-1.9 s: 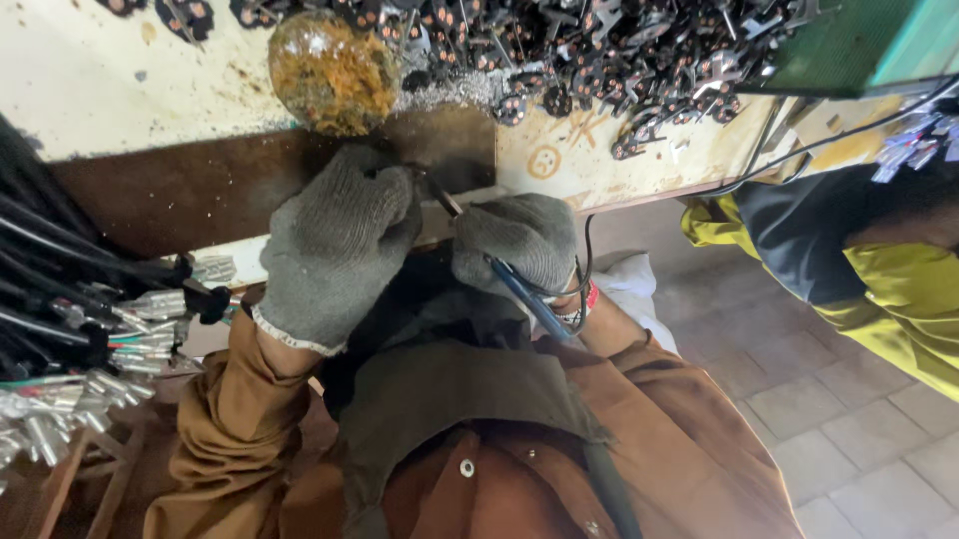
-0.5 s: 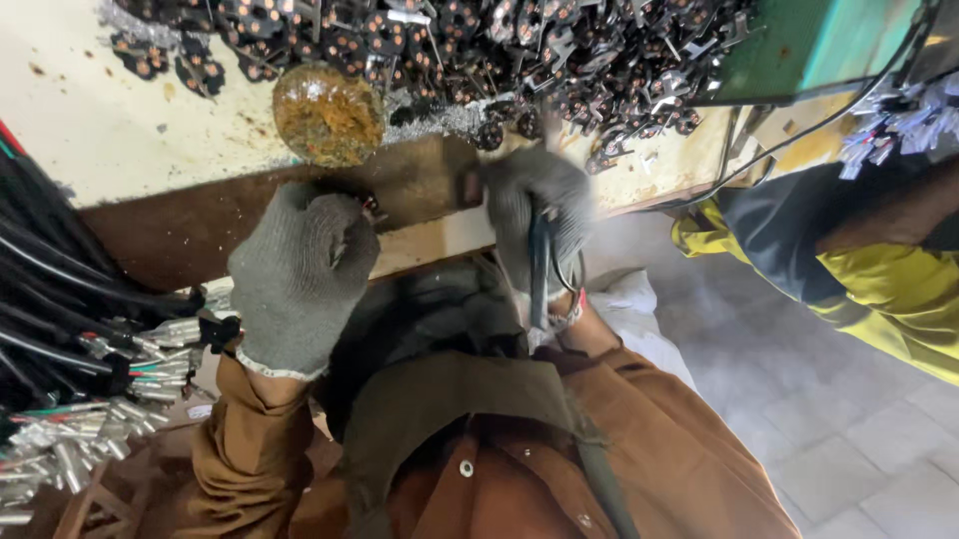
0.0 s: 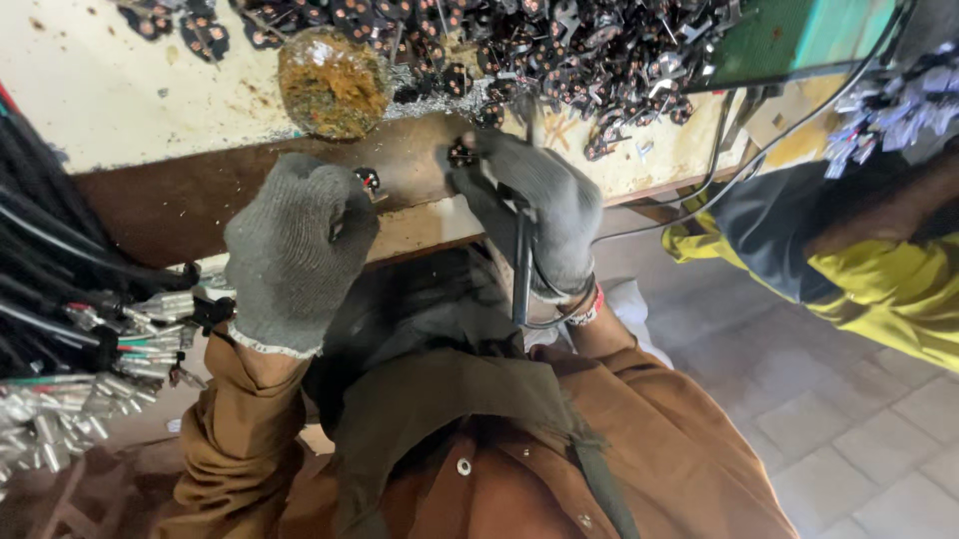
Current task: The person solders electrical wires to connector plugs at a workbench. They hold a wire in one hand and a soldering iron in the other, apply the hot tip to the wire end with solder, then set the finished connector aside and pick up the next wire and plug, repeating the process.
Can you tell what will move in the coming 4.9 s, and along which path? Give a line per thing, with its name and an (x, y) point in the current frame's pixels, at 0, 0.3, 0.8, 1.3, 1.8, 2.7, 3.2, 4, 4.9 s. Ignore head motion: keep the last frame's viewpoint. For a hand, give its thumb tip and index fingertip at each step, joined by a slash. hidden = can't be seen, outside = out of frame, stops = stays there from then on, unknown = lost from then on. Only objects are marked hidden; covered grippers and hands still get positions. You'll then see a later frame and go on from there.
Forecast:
blue-handled soldering iron: (524, 225) (497, 231) (581, 272) (521, 236) (572, 247) (509, 215) (516, 206) (527, 193) (474, 257)
round black connector plug: (367, 181) (370, 183) (398, 189) (421, 192) (420, 191) hidden hidden hidden hidden
round black connector plug: (462, 153) (452, 161) (438, 136) stops
left hand: (359, 202)/(350, 200) (364, 198)/(354, 193) (396, 210)/(389, 212) (418, 213)/(409, 201) (410, 214)/(407, 204) (347, 247)/(343, 232) (478, 186)/(492, 95) (14, 198)/outside (389, 267)/(378, 238)
right hand: (465, 186)/(498, 167) (458, 200)/(462, 181) (474, 254)/(468, 236) (464, 212)/(470, 208) (509, 229)/(509, 209) (447, 178)/(477, 162) (473, 174)/(504, 143) (472, 164)/(488, 140) (459, 226)/(438, 227)

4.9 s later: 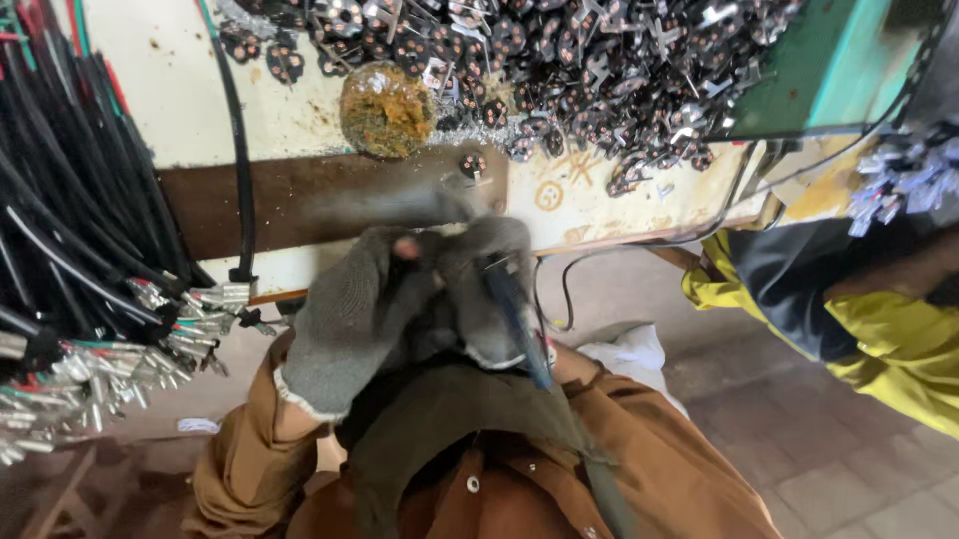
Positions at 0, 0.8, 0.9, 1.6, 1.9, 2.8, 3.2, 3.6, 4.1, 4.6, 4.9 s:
blue-handled soldering iron: (494, 281) (518, 278) (508, 274) (547, 255) (522, 237) (516, 292) (514, 293) (493, 300) (499, 290) (495, 295) (501, 287)
round black connector plug: (472, 165) (472, 165) (472, 165) (472, 165) (470, 180) (441, 202) stops
black cable with colored wires: (420, 262) (414, 256) (424, 255) (383, 200) (371, 135) (427, 217) (428, 219) hidden hidden hidden hidden
left hand: (416, 281)/(408, 253) (403, 264)/(400, 245) (404, 268)/(406, 249) (369, 223)/(363, 209) (366, 136)/(357, 142) (421, 225)/(419, 214) (423, 230)/(419, 219) (439, 236)/(431, 218) (429, 229)/(429, 215) stops
right hand: (483, 250)/(463, 251) (445, 263)/(482, 234) (433, 273)/(476, 232) (481, 208)/(489, 202) (456, 203)/(485, 167) (489, 295)/(491, 263) (482, 291)/(488, 264) (474, 309)/(478, 286) (467, 293)/(476, 265) (476, 283)/(473, 262) (471, 285)/(487, 260)

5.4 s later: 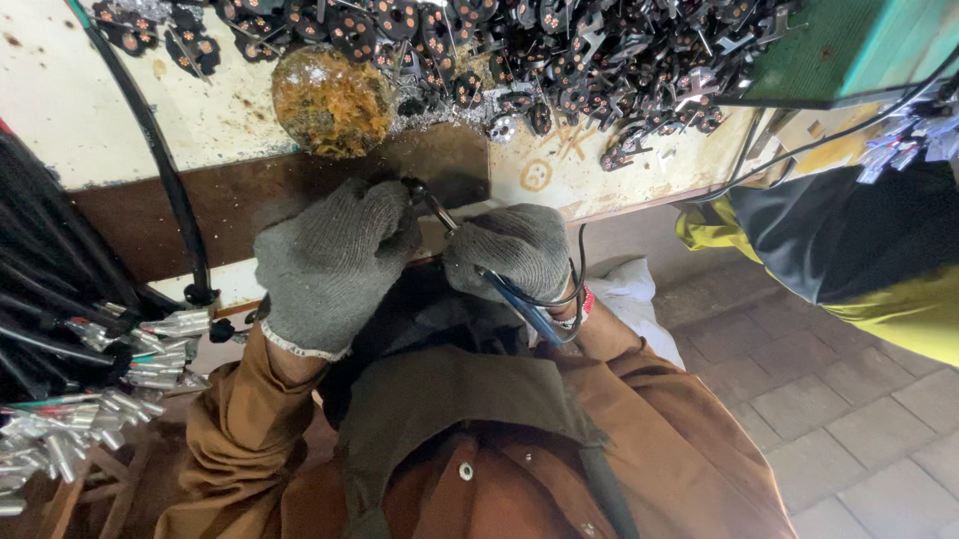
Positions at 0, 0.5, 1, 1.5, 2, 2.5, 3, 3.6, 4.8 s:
blue-handled soldering iron: (481, 269) (534, 257) (477, 238) (481, 278) (497, 267) (507, 270) (511, 243) (520, 249) (497, 227)
round black connector plug: (412, 190) (397, 200) (398, 197) (400, 194) (398, 193) (413, 219) (359, 187) (384, 188) (418, 192)
black cable with colored wires: hidden hidden hidden (390, 211) (405, 232) (411, 246) (391, 240) (417, 229) (403, 204)
left hand: (406, 216)/(402, 201) (385, 212)/(381, 209) (402, 221)/(385, 220) (411, 221)/(384, 201) (398, 224)/(384, 198) (401, 263)/(405, 238) (386, 251)/(392, 229) (410, 239)/(406, 234) (405, 218)/(414, 198)
right hand: (455, 245)/(461, 241) (463, 239)/(481, 223) (427, 202)/(454, 183) (425, 267)/(436, 245) (428, 267)/(425, 241) (429, 255)/(436, 230) (442, 252)/(475, 187) (429, 240)/(436, 223) (441, 205)/(455, 176)

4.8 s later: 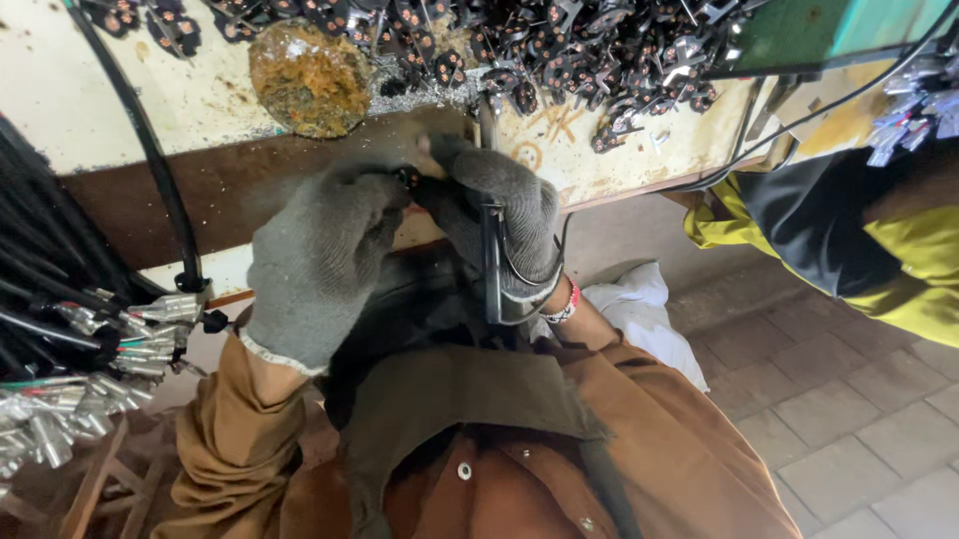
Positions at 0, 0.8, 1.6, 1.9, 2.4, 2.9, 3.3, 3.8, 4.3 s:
blue-handled soldering iron: (491, 217) (483, 221) (494, 260) (489, 272) (497, 259) (481, 267) (483, 267) (575, 259) (515, 157)
round black connector plug: (406, 177) (408, 173) (406, 177) (408, 181) (405, 174) (409, 178) (410, 177) (400, 178) (357, 181)
black cable with colored wires: (393, 192) (399, 187) (403, 189) (405, 191) (402, 187) (405, 187) (390, 189) (369, 192) (348, 195)
left hand: (396, 206)/(403, 185) (394, 194)/(385, 180) (400, 192)/(393, 184) (401, 206)/(397, 185) (401, 192)/(396, 180) (406, 202)/(396, 191) (407, 199)/(404, 176) (385, 191)/(383, 181) (352, 195)/(340, 180)
right hand: (436, 197)/(447, 165) (409, 205)/(443, 166) (463, 243)/(470, 228) (455, 271)/(454, 258) (464, 242)/(466, 218) (458, 246)/(460, 240) (459, 248)/(455, 242) (549, 255)/(538, 244) (480, 104)/(479, 94)

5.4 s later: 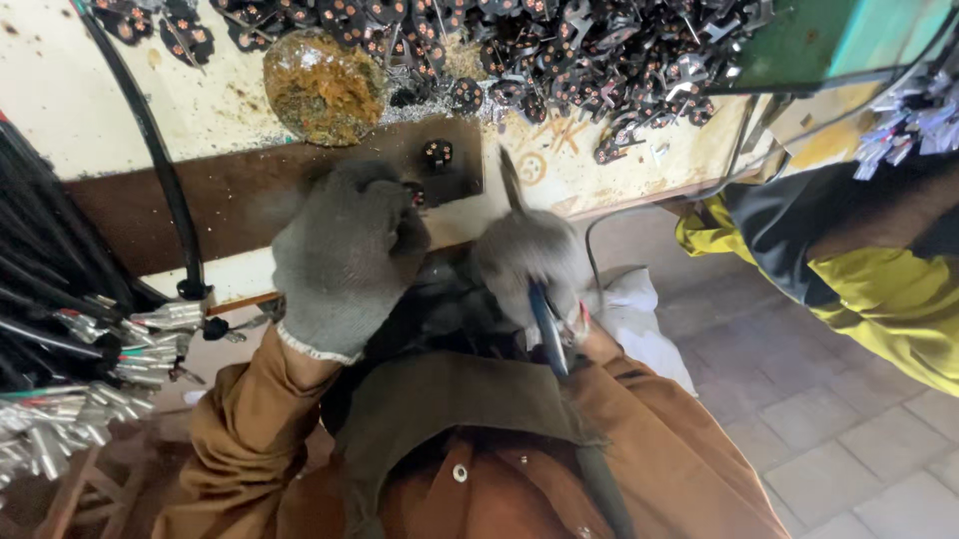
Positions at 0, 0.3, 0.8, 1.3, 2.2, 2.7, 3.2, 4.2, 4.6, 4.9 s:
blue-handled soldering iron: (533, 277) (476, 249) (464, 232) (532, 192) (571, 236) (505, 257) (500, 239) (507, 243) (486, 265) (502, 245)
black cable with colored wires: (162, 162) (162, 162) (162, 162) (281, 203) (446, 260) (374, 245) (406, 249) (397, 251) (368, 246) (412, 254)
left hand: (404, 219)/(393, 203) (411, 221)/(399, 210) (408, 226)/(397, 194) (310, 270)/(278, 222) (389, 291)/(374, 282) (366, 254)/(361, 243) (396, 269)/(386, 250) (381, 256)/(370, 237) (368, 255)/(372, 239) (402, 266)/(392, 253)
right hand: (470, 236)/(473, 213) (454, 220)/(445, 207) (444, 205)/(450, 189) (480, 182)/(476, 184) (507, 204)/(513, 205) (473, 232)/(468, 236) (413, 253)/(433, 232) (412, 248)/(428, 225) (416, 269)/(444, 241) (417, 256)/(432, 224)

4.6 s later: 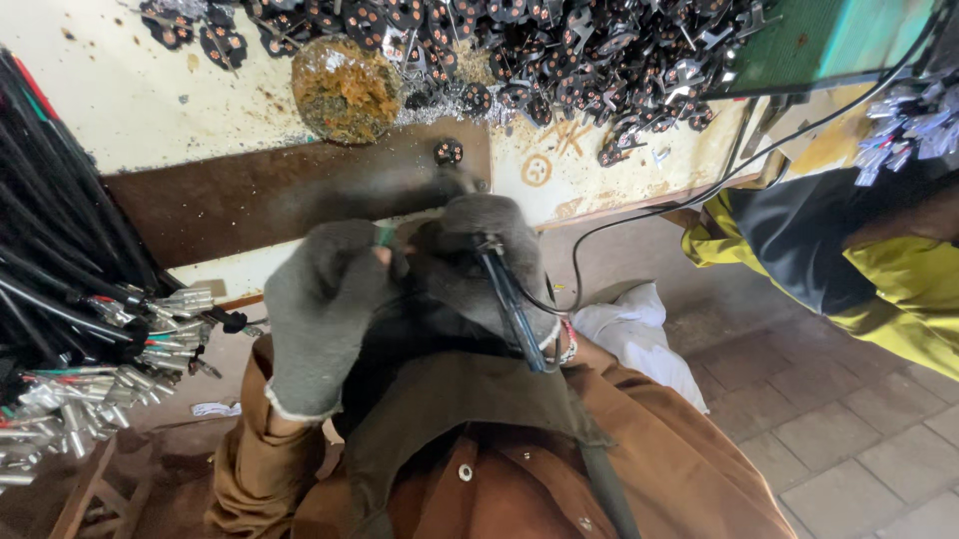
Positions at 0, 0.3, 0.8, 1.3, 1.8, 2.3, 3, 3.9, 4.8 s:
blue-handled soldering iron: (493, 264) (509, 246) (530, 241) (515, 222) (495, 239) (503, 271) (482, 277) (498, 271) (492, 266)
round black connector plug: (448, 151) (448, 151) (448, 151) (446, 163) (415, 184) stops
black cable with colored wires: (382, 241) (422, 251) (418, 242) (328, 124) (392, 201) (404, 197) hidden hidden hidden
left hand: (380, 255)/(384, 240) (412, 266)/(403, 253) (412, 240)/(406, 238) (325, 123)/(306, 120) (387, 211)/(380, 205) (399, 207)/(397, 194) (416, 216)/(404, 202) (416, 219)/(404, 215) (418, 226)/(407, 203)
right hand: (426, 267)/(453, 240) (427, 257)/(442, 226) (446, 236)/(465, 218) (437, 198)/(462, 171) (442, 241)/(455, 198) (469, 262)/(476, 234) (460, 275)/(457, 252) (460, 272)/(464, 244) (458, 257)/(462, 241)

